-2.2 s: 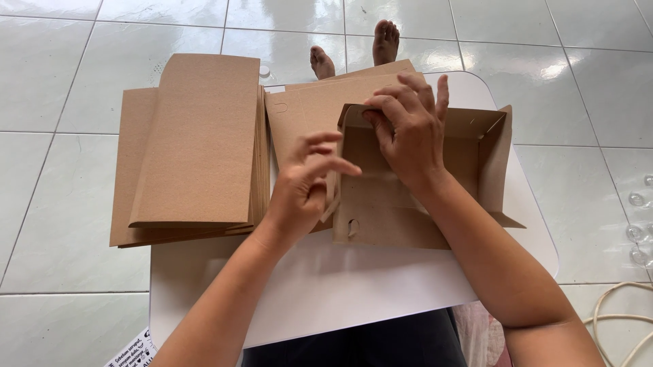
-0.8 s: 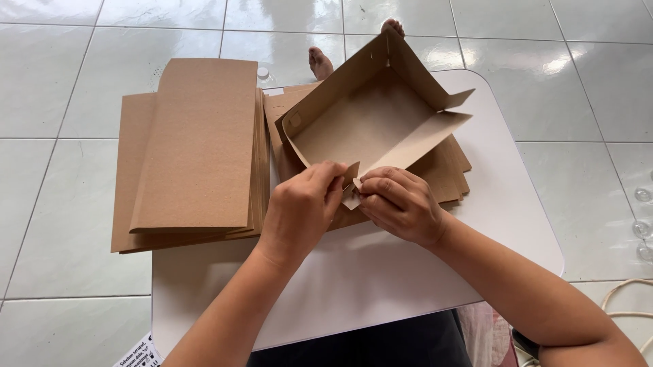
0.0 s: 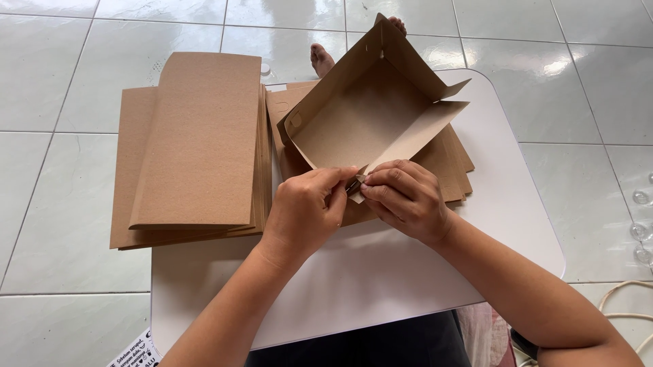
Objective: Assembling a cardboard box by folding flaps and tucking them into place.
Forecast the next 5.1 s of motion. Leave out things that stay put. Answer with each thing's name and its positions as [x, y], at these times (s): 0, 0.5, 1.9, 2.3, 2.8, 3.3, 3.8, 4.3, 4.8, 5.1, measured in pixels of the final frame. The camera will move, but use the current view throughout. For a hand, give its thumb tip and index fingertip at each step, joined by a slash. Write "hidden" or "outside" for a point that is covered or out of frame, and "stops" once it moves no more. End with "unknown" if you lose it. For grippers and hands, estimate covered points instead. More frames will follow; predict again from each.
brown cardboard box: [372, 115] [375, 115] [377, 118] [376, 118] [377, 119] [380, 121] [396, 127] [403, 132] [398, 128] [390, 130]
left hand: [336, 181]/[354, 172] [341, 183]/[355, 175] [341, 182]/[357, 175] [342, 182]/[360, 173] [343, 183]/[359, 176] [345, 192]/[348, 189] [339, 188]/[353, 169] [353, 172]/[350, 146] [352, 183]/[338, 186] [349, 180]/[344, 181]
right hand: [363, 184]/[364, 195] [363, 189]/[364, 196] [356, 186]/[364, 201] [358, 178]/[359, 195] [370, 175]/[360, 186] [370, 179]/[370, 181] [363, 177]/[362, 181] [357, 187]/[359, 185] [361, 183]/[362, 183] [362, 182]/[360, 176]

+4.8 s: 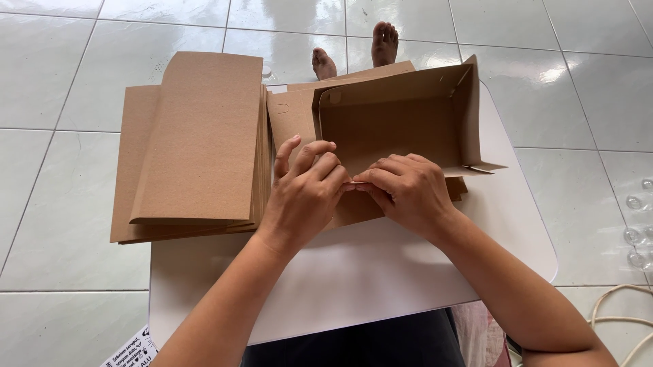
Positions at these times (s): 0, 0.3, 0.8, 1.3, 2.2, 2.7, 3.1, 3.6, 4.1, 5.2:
brown cardboard box: [398, 127] [390, 130] [388, 135] [373, 132] [365, 132] [359, 128] [359, 127] [349, 137] [349, 136] [344, 139]
left hand: [352, 182]/[338, 184] [349, 179]/[344, 180] [357, 180]/[348, 170] [348, 172]/[341, 174] [348, 174]/[339, 176] [350, 177]/[338, 177] [349, 178]/[340, 177] [379, 202]/[384, 197] [389, 208]/[384, 209] [390, 200]/[385, 214]
right hand: [361, 182]/[361, 181] [362, 181]/[360, 174] [365, 176]/[368, 172] [364, 176]/[368, 173] [369, 176]/[376, 173] [378, 179]/[383, 167] [439, 132]/[437, 127] [413, 170]/[405, 159] [396, 194]/[388, 180] [403, 182]/[411, 176]

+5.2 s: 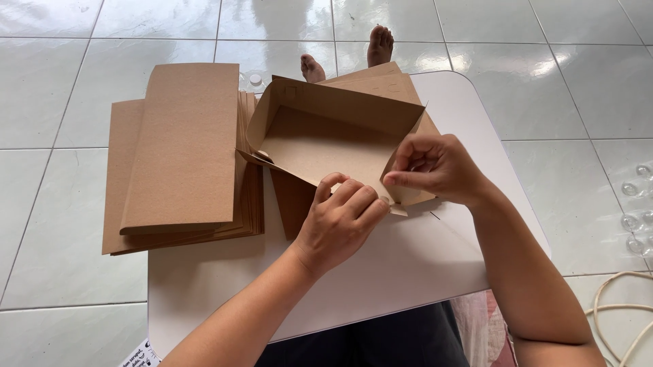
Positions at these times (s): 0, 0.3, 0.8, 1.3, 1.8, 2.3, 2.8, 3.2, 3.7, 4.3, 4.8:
brown cardboard box: [332, 141] [327, 141] [328, 138] [340, 138] [409, 140] [407, 143] [424, 185] stops
left hand: [380, 199]/[375, 213] [377, 196]/[373, 207] [380, 195]/[371, 210] [385, 200]/[381, 210] [357, 195]/[356, 199] [326, 160]/[331, 159] [338, 169]/[342, 165] [335, 170]/[341, 166] [352, 188]/[354, 179] [347, 182]/[349, 172] [331, 177]/[333, 163]
right hand: [392, 180]/[400, 174] [400, 212]/[385, 189] [379, 198]/[378, 194] [415, 175]/[397, 180] [403, 199]/[390, 182] [376, 205]/[354, 198] [373, 199]/[348, 195] [371, 186]/[369, 193] [373, 192]/[382, 206] [369, 196]/[365, 189] [362, 207]/[344, 192]

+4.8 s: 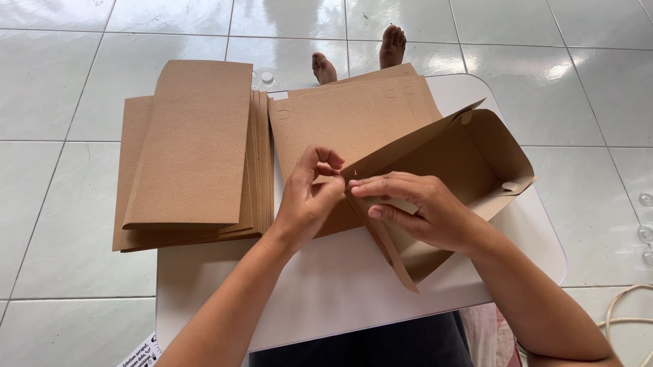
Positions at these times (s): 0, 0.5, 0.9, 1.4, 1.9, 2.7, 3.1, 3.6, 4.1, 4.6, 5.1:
brown cardboard box: [439, 189] [421, 181] [425, 181] [420, 180] [420, 180] [417, 182] stops
left hand: [340, 178]/[343, 164] [320, 172]/[324, 165] [339, 161]/[317, 160] [324, 179]/[301, 149] [326, 176]/[330, 145] [342, 179]/[347, 166] [330, 176]/[336, 165] [332, 178]/[331, 178] stops
right hand: [371, 209]/[354, 193] [387, 158]/[374, 134] [344, 151]/[349, 152] [354, 125]/[354, 132] [354, 125]/[347, 131] [345, 142]/[334, 145] [341, 152]/[329, 158] [340, 161]/[326, 156] [338, 164]/[327, 156] [340, 170]/[328, 160] [337, 163]/[325, 149]

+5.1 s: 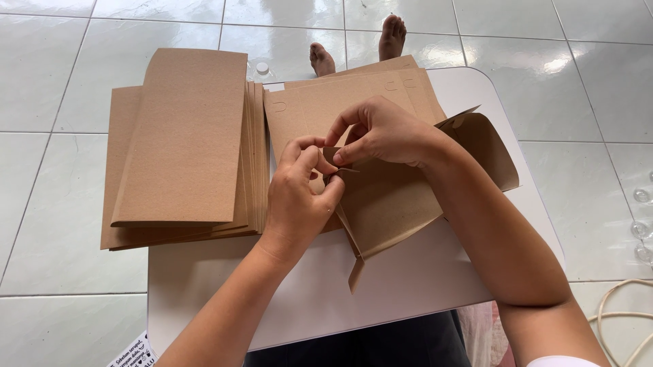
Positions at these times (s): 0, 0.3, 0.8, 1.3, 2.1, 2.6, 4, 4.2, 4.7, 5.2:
brown cardboard box: [420, 181] [422, 182] [422, 182] [423, 184] [428, 197] [430, 198] [429, 199] [429, 199] [432, 196] [419, 199]
left hand: [334, 179]/[330, 177] [334, 180]/[330, 179] [336, 185]/[330, 183] [335, 184]/[329, 181] [349, 175]/[344, 167] [346, 171]/[343, 170] [347, 185]/[345, 182] [350, 184]/[344, 185] [347, 169]/[348, 169] [322, 186]/[349, 141]
right hand: [339, 160]/[327, 144] [349, 165]/[333, 148] [350, 169]/[331, 152] [352, 176]/[333, 158] [363, 171]/[363, 169] [362, 161]/[368, 163] [359, 177]/[370, 186] [360, 175]/[369, 185] [364, 166]/[369, 165] [368, 142]/[365, 133]

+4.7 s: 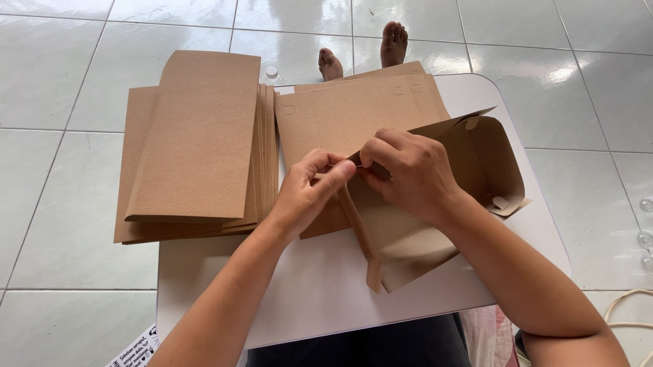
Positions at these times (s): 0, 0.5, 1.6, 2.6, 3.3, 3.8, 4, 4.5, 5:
brown cardboard box: [434, 196] [420, 198] [417, 201] [419, 201] [416, 201] [418, 201] [418, 201] [416, 204] [413, 206]
left hand: [350, 169]/[351, 169] [325, 185]/[351, 141] [335, 177]/[331, 185] [332, 180]/[326, 194] [340, 177]/[332, 192] [337, 176]/[335, 180] [334, 173]/[335, 180] [339, 177]/[329, 175] [336, 174]/[322, 178]
right hand: [366, 166]/[372, 165] [371, 142]/[367, 133] [347, 164]/[339, 156] [351, 169]/[341, 159] [351, 173]/[340, 161] [351, 170]/[343, 157] [350, 170]/[342, 155] [345, 168]/[343, 154] [338, 167]/[339, 161]

